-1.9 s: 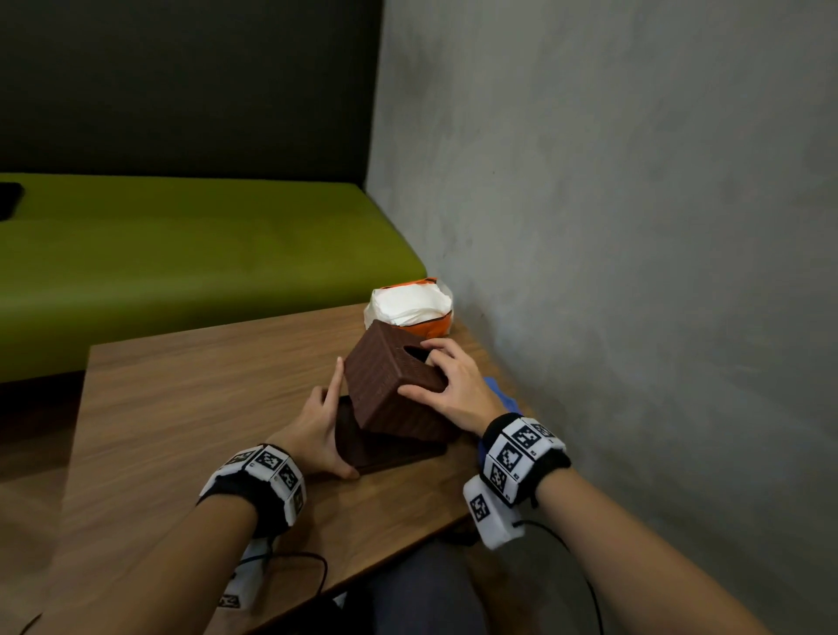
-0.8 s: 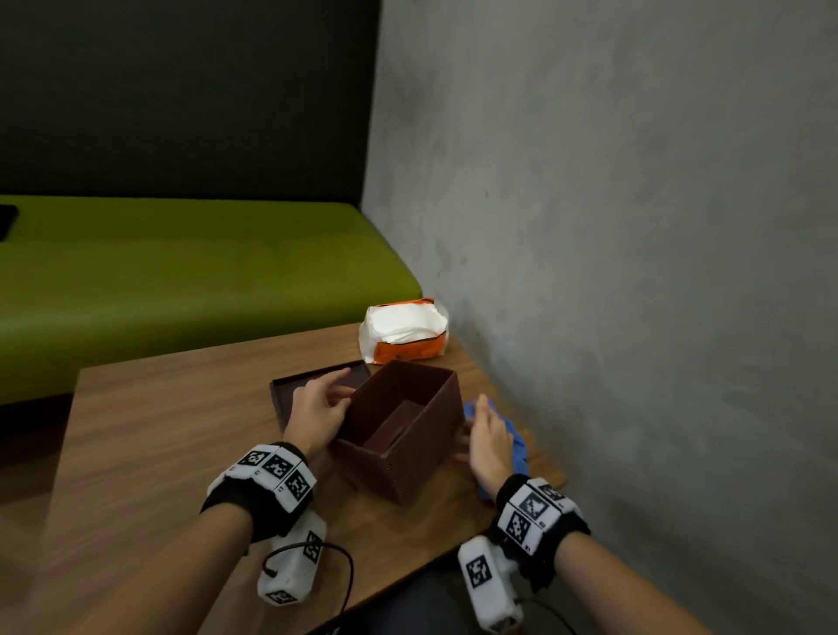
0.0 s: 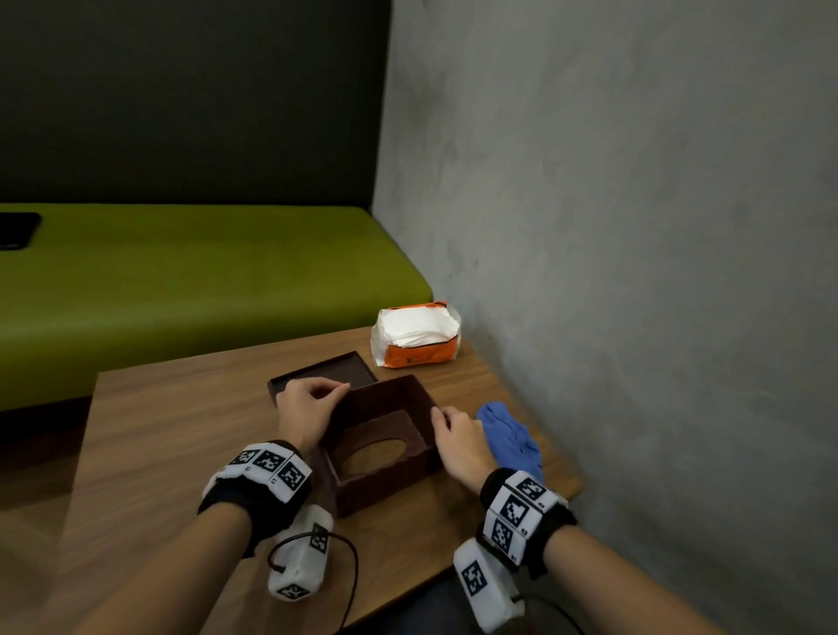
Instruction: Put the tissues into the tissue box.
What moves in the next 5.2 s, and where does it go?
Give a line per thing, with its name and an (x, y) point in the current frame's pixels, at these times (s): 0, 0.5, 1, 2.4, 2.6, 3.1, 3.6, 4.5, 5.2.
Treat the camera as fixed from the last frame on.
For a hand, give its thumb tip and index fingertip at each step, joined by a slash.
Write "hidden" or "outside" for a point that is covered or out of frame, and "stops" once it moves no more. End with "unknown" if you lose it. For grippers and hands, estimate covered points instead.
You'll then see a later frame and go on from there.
brown woven tissue box: (380, 441) (382, 462) stops
stack of white tissues: (418, 326) (418, 326) (419, 328) (418, 332) (419, 331) (417, 328) (429, 313) (403, 403) (395, 377)
left hand: (348, 383)/(348, 387) (398, 323)/(399, 315) (400, 330)/(396, 341) (391, 330)/(393, 332) (390, 329)/(391, 333) (383, 331)/(370, 315) (423, 300)/(414, 301) (438, 403)/(432, 365) (406, 339)/(393, 334)
right hand: (435, 406)/(432, 413) (449, 319)/(453, 318) (428, 315)/(441, 320) (423, 328)/(453, 310) (423, 319)/(450, 308) (427, 323)/(436, 301) (447, 306)/(456, 283) (412, 372)/(410, 343) (424, 331)/(402, 340)

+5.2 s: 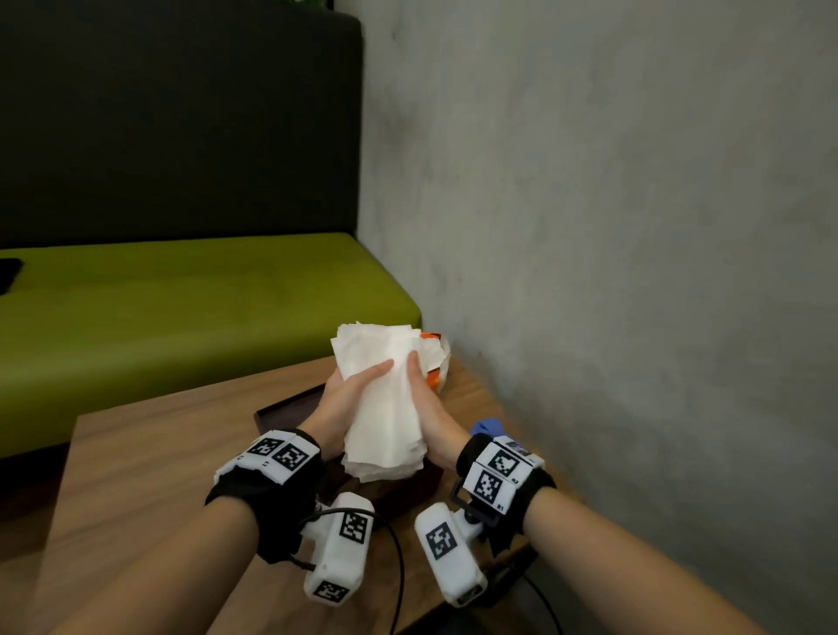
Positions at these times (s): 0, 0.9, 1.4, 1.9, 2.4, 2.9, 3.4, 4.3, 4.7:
stack of white tissues: (381, 401) (370, 427) (372, 448) (371, 448) (373, 464) (383, 451) (378, 462) stops
left hand: (389, 361)/(377, 357) (341, 433)/(348, 401) (367, 424)/(354, 421) (369, 422)/(362, 422) (353, 433)/(359, 434) (372, 465)/(374, 444) (360, 483)/(371, 438) (353, 491)/(367, 451) (384, 420)/(374, 397)
right hand: (407, 352)/(386, 362) (392, 412)/(391, 382) (391, 421)/(393, 407) (398, 419)/(399, 403) (406, 430)/(395, 417) (404, 448)/(391, 451) (383, 465)/(381, 442) (392, 481)/(396, 448) (433, 365)/(433, 370)

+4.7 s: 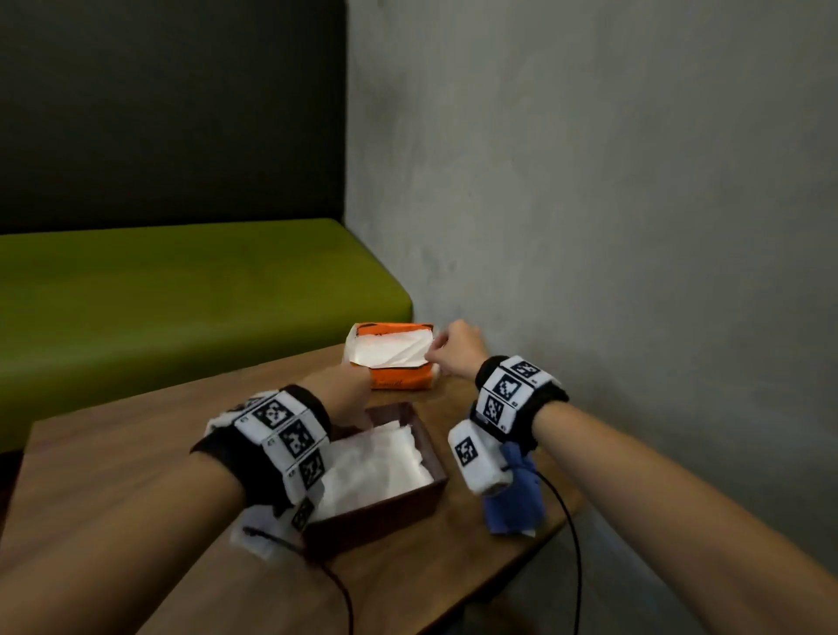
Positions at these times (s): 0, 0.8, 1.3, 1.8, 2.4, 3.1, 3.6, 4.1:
stack of white tissues: (392, 348) (392, 348) (400, 347) (399, 351) (400, 353) (415, 361) (411, 347) (415, 308)
orange plastic tissue wrapper: (392, 356) (392, 356) (392, 356) (392, 356) (401, 364) (412, 365) (410, 384) (413, 379)
right hand: (424, 358)/(425, 364) (424, 348)/(424, 346) (419, 345)/(420, 350) (409, 354)/(421, 347) (399, 361)/(435, 347) (411, 364)/(421, 344) (417, 352)/(422, 334) (432, 311)/(432, 292)

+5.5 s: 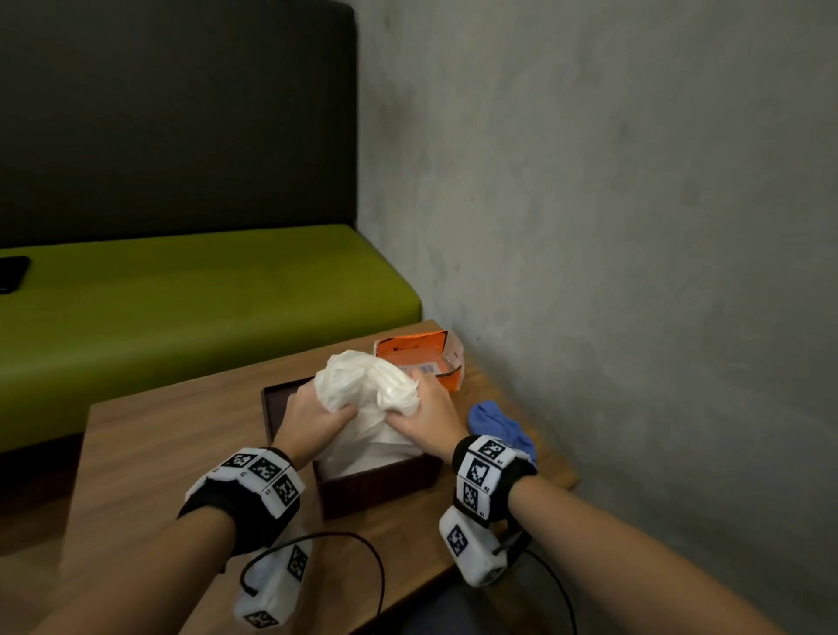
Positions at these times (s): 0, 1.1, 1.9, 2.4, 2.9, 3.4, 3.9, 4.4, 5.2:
stack of white tissues: (367, 403) (378, 403) (383, 420) (384, 432) (374, 428) stops
left hand: (362, 405)/(355, 381) (330, 395)/(339, 377) (341, 401)/(342, 401) (333, 407)/(347, 399) (427, 455)/(425, 419) (377, 427)/(393, 405) (352, 436)/(362, 411) (353, 442)/(357, 428) (368, 446)/(379, 408)
right hand: (378, 416)/(390, 386) (402, 360)/(403, 354) (411, 389)/(414, 384) (416, 392)/(411, 397) (423, 405)/(411, 381) (400, 414)/(402, 400) (386, 436)/(397, 403) (391, 421)/(391, 394) (387, 453)/(392, 415)

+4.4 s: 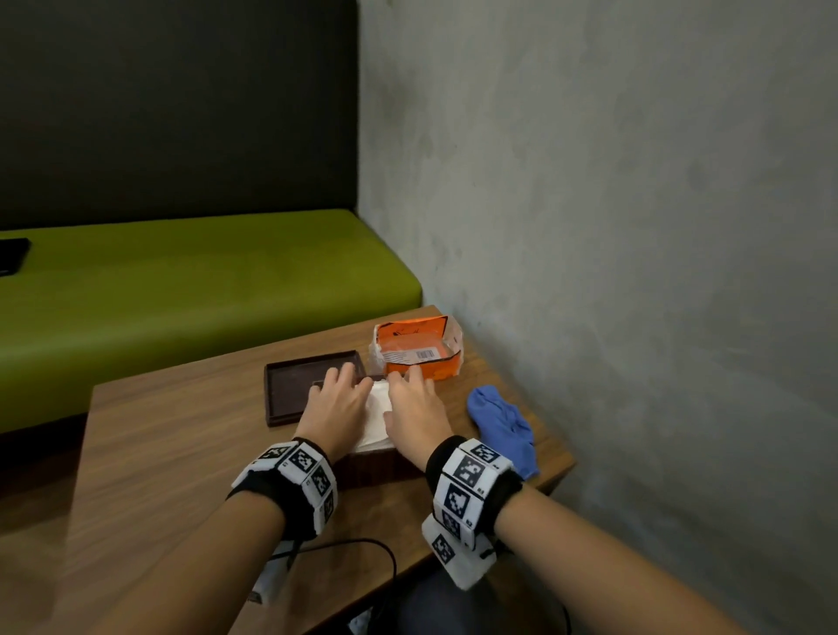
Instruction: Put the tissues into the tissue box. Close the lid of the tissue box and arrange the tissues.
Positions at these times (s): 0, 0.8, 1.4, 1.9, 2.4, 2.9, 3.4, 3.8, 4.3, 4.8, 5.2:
brown woven tissue box: (375, 458) (375, 458) (375, 458) (375, 458) (375, 458) (375, 458) (375, 458) (375, 458) (375, 458) (370, 405) (368, 405)
flat dark brown box lid: (312, 384) (312, 384) (312, 384) (316, 361) (325, 290) (404, 362) (376, 386) (369, 399) (364, 399) (364, 389) (357, 438)
left hand: (353, 424)/(357, 410) (368, 427)/(379, 391) (336, 372)/(340, 368) (305, 407)/(308, 402) (307, 319)/(308, 305) (370, 313)/(388, 319) (372, 442)/(358, 343) (363, 457)/(356, 353) (368, 422)/(327, 347) (298, 330)/(310, 365) (347, 365)/(321, 361)
right hand: (391, 404)/(391, 377) (387, 435)/(391, 398) (413, 398)/(403, 393) (336, 449)/(319, 422) (375, 376)/(379, 346) (431, 338)/(435, 333) (428, 372)/(434, 381) (426, 381)/(434, 395) (398, 382)/(433, 359) (385, 384)/(422, 353) (401, 434)/(419, 356)

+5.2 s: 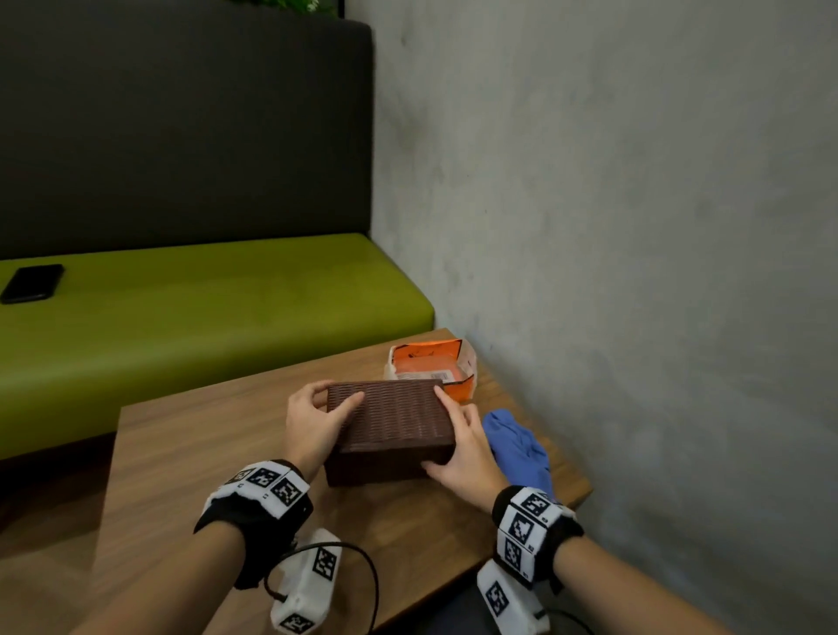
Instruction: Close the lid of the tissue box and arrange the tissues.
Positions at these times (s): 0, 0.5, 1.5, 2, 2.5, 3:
brown woven tissue box: (389, 431) (387, 443) (387, 454) stops
left hand: (366, 390)/(340, 385) (350, 413)/(336, 400) (373, 395)/(374, 398) (364, 404)/(373, 399) (351, 397)/(365, 393) (361, 394)/(368, 395)
right hand: (418, 459)/(435, 381) (420, 416)/(429, 388) (391, 417)/(392, 403) (404, 406)/(393, 392) (398, 400)/(399, 398) (395, 398)/(398, 401)

